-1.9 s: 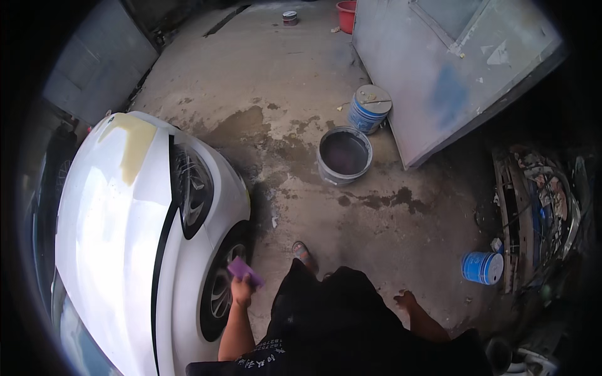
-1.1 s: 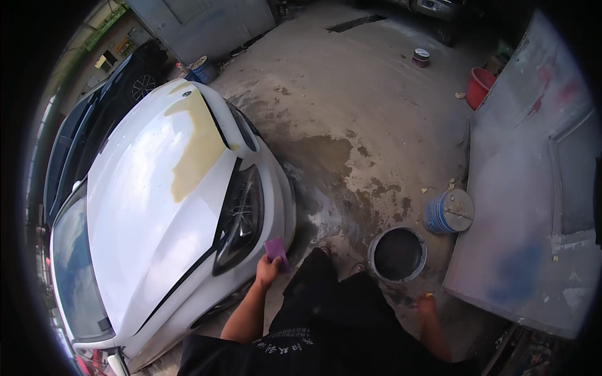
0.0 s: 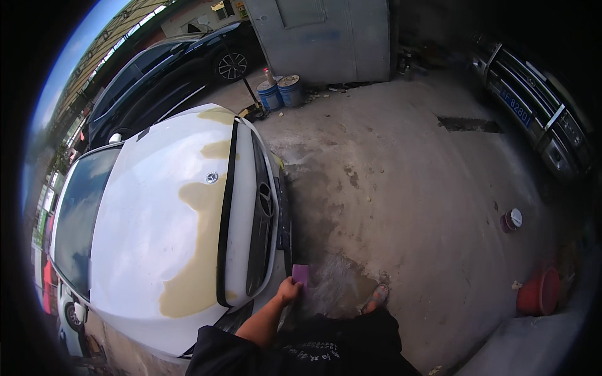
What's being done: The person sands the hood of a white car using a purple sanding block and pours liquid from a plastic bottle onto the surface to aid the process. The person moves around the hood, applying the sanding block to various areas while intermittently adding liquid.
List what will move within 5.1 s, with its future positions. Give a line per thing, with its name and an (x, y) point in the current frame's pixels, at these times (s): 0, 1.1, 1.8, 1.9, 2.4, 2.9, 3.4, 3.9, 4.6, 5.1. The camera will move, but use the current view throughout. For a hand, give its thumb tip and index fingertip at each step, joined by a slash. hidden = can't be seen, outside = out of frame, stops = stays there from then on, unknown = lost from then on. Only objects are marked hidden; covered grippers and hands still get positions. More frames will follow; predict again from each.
purple sanding block: (301, 276) (306, 166) (359, 101) (359, 102) (369, 69) (406, 78) (415, 85) (393, 72) (337, 78) (291, 97)
clear plastic bottle: hidden (410, 74) (410, 74) (410, 74) (410, 74) (408, 75) (412, 82) (389, 74) (345, 63) (278, 74)
left hand: (301, 283)/(298, 282) (309, 168)/(307, 170) (361, 101)/(358, 102) (362, 103)/(360, 103) (370, 68)/(369, 70) (406, 77)/(408, 79) (415, 83)/(416, 85) (391, 70)/(391, 73) (338, 76)/(337, 79) (290, 95)/(290, 98)
right hand: (409, 348)/(409, 348) (435, 206)/(440, 208) (442, 109)/(444, 112) (442, 106)/(444, 109) (438, 83)/(440, 86) (412, 75)/(412, 74) (417, 79)/(414, 78) (402, 64)/(392, 64) (350, 58)/(343, 58) (284, 68)/(276, 68)

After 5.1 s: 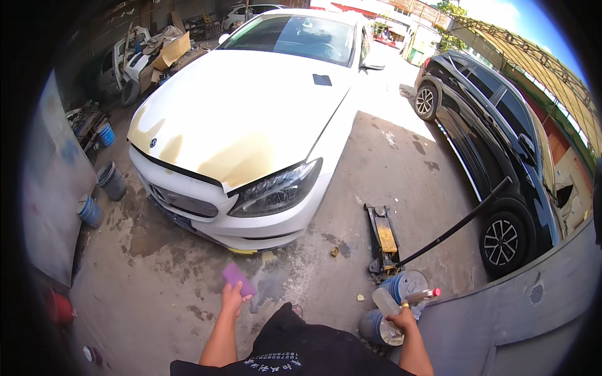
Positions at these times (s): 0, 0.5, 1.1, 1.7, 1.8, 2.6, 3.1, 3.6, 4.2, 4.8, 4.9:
purple sanding block: (238, 280) (278, 200) (286, 186) (314, 141) (313, 138) (282, 143) (285, 137) (306, 128) (301, 139) (288, 157) (308, 142)
clear plastic bottle: (387, 304) (385, 129) (322, 83) (311, 87) (312, 87) (305, 88) stops
left hand: (241, 281)/(243, 280) (280, 201)/(281, 204) (290, 184)/(290, 186) (318, 143)/(310, 138) (318, 140)/(308, 136) (287, 136)/(277, 144) (291, 133)/(281, 138) (308, 128)/(297, 130) (303, 136)/(293, 142) (289, 148)/(283, 162) (308, 138)/(301, 147)
right hand: (388, 319)/(404, 303) (387, 141)/(398, 128) (318, 89)/(314, 84) (316, 91)/(300, 87) (318, 90)/(300, 87) (312, 92)/(293, 90) (309, 93)/(289, 92) stops

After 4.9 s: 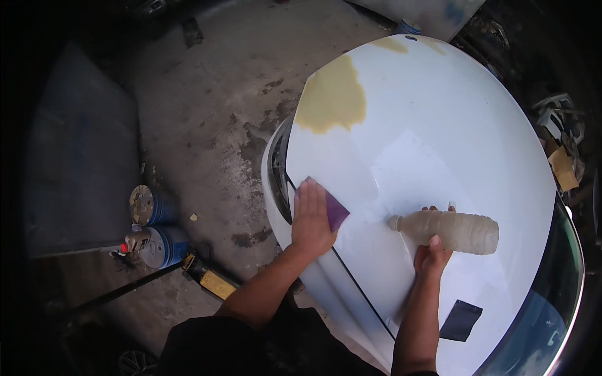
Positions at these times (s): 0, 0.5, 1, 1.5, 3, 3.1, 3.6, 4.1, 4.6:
purple sanding block: (325, 204) (326, 209) (301, 172) (318, 195) (356, 157) (362, 171) (362, 217) (360, 220) (347, 168)
left hand: (337, 213)/(316, 182) (333, 212)/(308, 183) (322, 184)/(292, 164) (326, 198)/(304, 169) (367, 182)/(352, 144) (369, 196)/(358, 156) (360, 226)/(363, 187) (354, 220)/(358, 182) (351, 179)/(343, 143)
right hand: (435, 239)/(450, 207) (438, 239)/(452, 208) (438, 240)/(451, 207) (440, 240)/(454, 207) (434, 230)/(454, 208) (436, 227)/(456, 207) (432, 228)/(462, 214) (427, 230)/(462, 219) unknown

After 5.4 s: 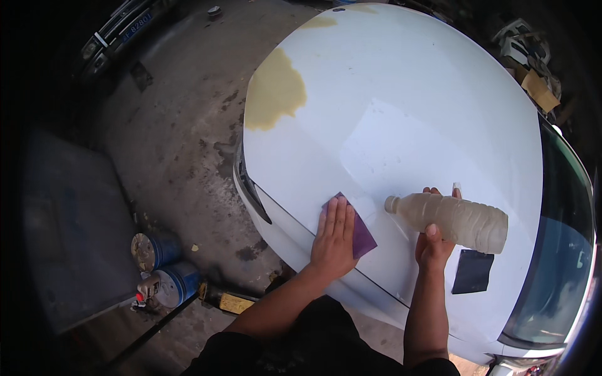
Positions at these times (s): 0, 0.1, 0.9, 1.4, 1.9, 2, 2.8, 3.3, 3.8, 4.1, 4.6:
purple sanding block: (353, 227) (314, 165) (373, 227) (345, 184) (306, 183) (261, 145) (382, 247) (325, 212) (297, 195) (391, 262) (388, 252)
clear plastic bottle: (451, 220) (451, 220) (450, 218) (452, 222) (451, 222) (449, 220) (443, 228) (411, 289) (363, 325) (375, 341) (394, 341)
left hand: (352, 229)/(338, 193) (326, 177)/(302, 149) (371, 230)/(361, 194) (350, 193)/(331, 159) (318, 194)/(294, 164) (283, 152)/(258, 137) (368, 251)/(384, 224) (314, 222)/(341, 206) (293, 202)/(318, 198) (372, 262)/(400, 261) (377, 249)/(405, 248)
right hand: (431, 226)/(454, 190) (430, 226)/(454, 189) (431, 226)/(455, 191) (433, 228)/(460, 195) (431, 227)/(458, 193) (428, 227)/(456, 192) (419, 226)/(456, 205) (390, 269)/(438, 275) (353, 299)/(394, 320) (371, 313)/(404, 334) (389, 317)/(418, 333)

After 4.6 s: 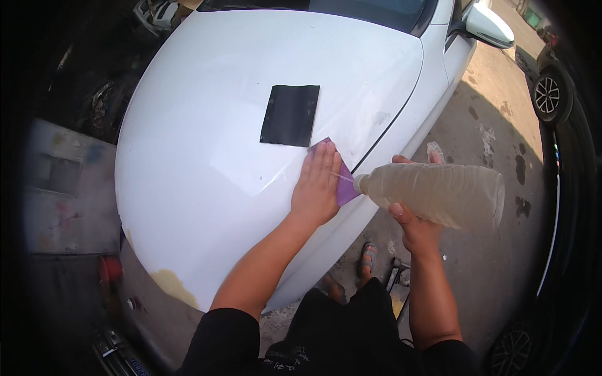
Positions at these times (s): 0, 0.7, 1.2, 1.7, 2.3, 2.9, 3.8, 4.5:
purple sanding block: (335, 173) (232, 169) (258, 124) (247, 66) (316, 20) (295, 213) (304, 221) (365, 148)
clear plastic bottle: (433, 193) (467, 192) (498, 189) (498, 179) (516, 134) (446, 99) (459, 156) (492, 148)
black sandpaper sheet: (290, 116) (290, 116) (287, 120) (279, 71) (382, 29) stops
left hand: (331, 185)/(333, 154) (227, 159)/(232, 150) (276, 131)/(253, 123) (267, 60)/(261, 56) (316, 3)/(308, 6) (302, 226)/(313, 204) (311, 226)/(309, 201) (361, 162)/(372, 136)
right hand: (391, 205)/(432, 152) (431, 208)/(464, 151) (472, 198)/(496, 160) (471, 189)/(497, 151) (504, 139)/(507, 113) (436, 122)/(425, 74) (428, 170)/(448, 120) (468, 145)/(484, 119)

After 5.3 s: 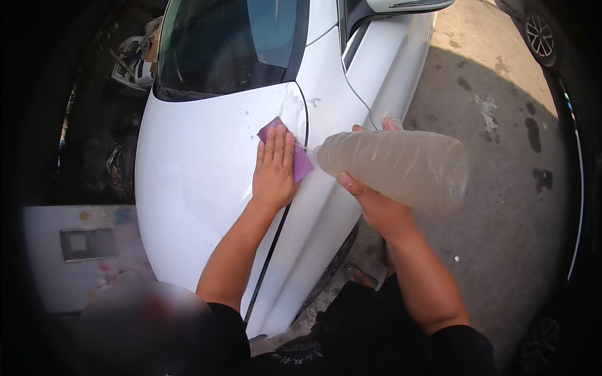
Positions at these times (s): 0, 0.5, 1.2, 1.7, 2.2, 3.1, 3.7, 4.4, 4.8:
purple sanding block: (287, 150) (286, 170) (289, 146) (284, 193) (278, 183) (249, 118) (255, 99) (252, 114) (236, 114)
clear plastic bottle: (390, 167) (389, 166) (392, 162) (378, 165) (382, 157) (365, 127) (340, 104) (341, 57) (344, 36)
left hand: (294, 167)/(288, 132) (293, 184)/(287, 152) (298, 162)/(295, 128) (290, 202)/(288, 172) (288, 196)/(277, 165) (264, 119)/(241, 105) (260, 114)/(259, 89) (249, 118)/(251, 94) (243, 115)/(246, 95)
right hand: (336, 177)/(383, 120) (334, 177)/(379, 116) (338, 177)/(379, 118) (327, 182)/(364, 123) (332, 174)/(371, 119) (311, 145)/(354, 87) (296, 128)/(331, 71) (302, 90)/(319, 37) (311, 58)/(319, 25)

